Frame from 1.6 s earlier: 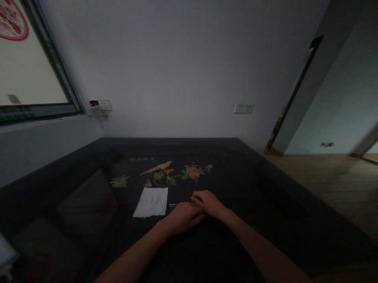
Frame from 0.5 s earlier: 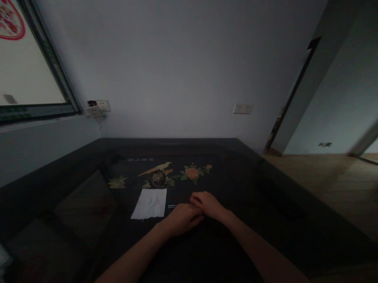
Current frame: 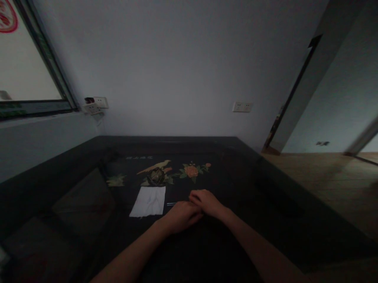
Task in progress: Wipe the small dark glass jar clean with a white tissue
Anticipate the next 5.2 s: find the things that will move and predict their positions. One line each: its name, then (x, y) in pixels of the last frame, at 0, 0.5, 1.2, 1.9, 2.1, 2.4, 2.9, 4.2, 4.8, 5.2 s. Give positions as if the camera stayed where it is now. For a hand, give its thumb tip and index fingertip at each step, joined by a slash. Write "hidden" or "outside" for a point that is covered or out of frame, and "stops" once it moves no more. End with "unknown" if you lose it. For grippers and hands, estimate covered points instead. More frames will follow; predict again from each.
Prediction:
small dark glass jar: (157, 176) (157, 176) (157, 176) (157, 176) (157, 176) (156, 177) (156, 176) (192, 192) stops
white tissue: (149, 201) (149, 201) (149, 201) (149, 201) (149, 201) (149, 201) (154, 201) (207, 192) stops
left hand: (200, 216)/(199, 219) (200, 217)/(200, 219) (194, 201)/(194, 206) (142, 171)/(143, 168) (149, 171)/(148, 168) (153, 172)/(151, 168) (155, 176)/(154, 170) (186, 191)/(187, 182) (192, 202)/(188, 181) (192, 201)/(187, 180)
right hand: (191, 198)/(191, 203) (191, 198)/(191, 203) (194, 200)/(190, 202) (190, 196)/(189, 201) (177, 197)/(175, 200) (158, 192)/(167, 186) (170, 194)/(171, 194) (208, 183)/(209, 180) (212, 187)/(207, 178) (213, 186)/(208, 179)

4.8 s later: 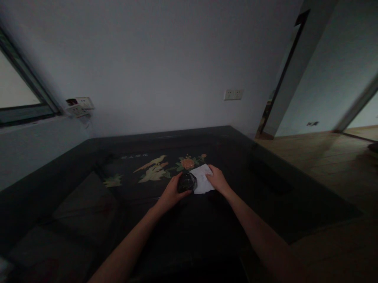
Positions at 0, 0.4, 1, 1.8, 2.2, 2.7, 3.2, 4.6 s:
small dark glass jar: (187, 182) (186, 182) (187, 184) (187, 184) (190, 182) (187, 181) (191, 178) (193, 177)
white tissue: (203, 179) (203, 179) (202, 174) (177, 172) (166, 170) (167, 173) (170, 173) (183, 184)
left hand: (190, 192)/(184, 173) (189, 191)/(184, 172) (186, 184)/(183, 171) (169, 168)/(170, 169) (161, 166)/(159, 169) (165, 169)/(164, 166) (165, 169)/(163, 167) (181, 188)/(189, 180)
right hand: (208, 175)/(203, 168) (209, 174)/(204, 169) (206, 169)/(203, 166) (196, 172)/(195, 171) (187, 188)/(191, 170) (183, 193)/(188, 171) (186, 187)/(191, 169) (186, 185)/(191, 166)

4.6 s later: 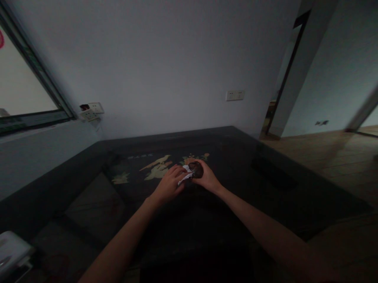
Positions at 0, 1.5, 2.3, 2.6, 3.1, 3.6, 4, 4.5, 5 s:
white tissue: (185, 175) (189, 177) (189, 175) (192, 178) (196, 178) (196, 183) (200, 185) (200, 183) (197, 188)
left hand: (184, 182)/(192, 175) (187, 182)/(191, 177) (187, 180)/(191, 174) (191, 184)/(195, 179) (196, 186)/(196, 174) (196, 187)/(197, 184) (200, 190)/(202, 181) (200, 191)/(200, 176) (194, 191)/(199, 184)
right hand: (189, 180)/(193, 162) (188, 184)/(193, 160) (201, 171)/(196, 159) (200, 166)/(194, 159) (197, 168)/(194, 164) (201, 165)/(192, 167) (203, 162)/(194, 165) (201, 164)/(192, 166) (201, 165)/(192, 166)

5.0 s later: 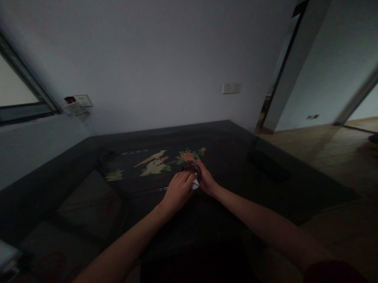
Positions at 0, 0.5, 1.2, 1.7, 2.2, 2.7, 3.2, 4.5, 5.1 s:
white tissue: (194, 183) (192, 178) (195, 178) (198, 178) (198, 178) (189, 175) (195, 177) (194, 178) (190, 175)
left hand: (191, 186)/(196, 179) (186, 186)/(199, 176) (190, 183)/(196, 178) (193, 186)/(199, 180) (193, 188)/(200, 178) (185, 184)/(194, 176) (190, 188)/(198, 178) (191, 187)/(197, 188) (189, 184)/(194, 178)

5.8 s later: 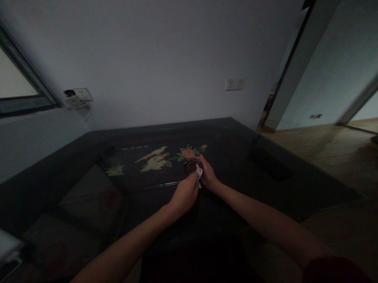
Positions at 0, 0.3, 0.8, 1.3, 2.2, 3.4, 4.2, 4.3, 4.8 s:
left hand: (197, 182)/(202, 178) (193, 183)/(198, 179) (193, 183)/(196, 176) (199, 184)/(203, 181) (195, 182)/(197, 184) (194, 181)/(200, 183) (195, 182)/(198, 179) (195, 183)/(199, 180) (198, 184)/(199, 182)

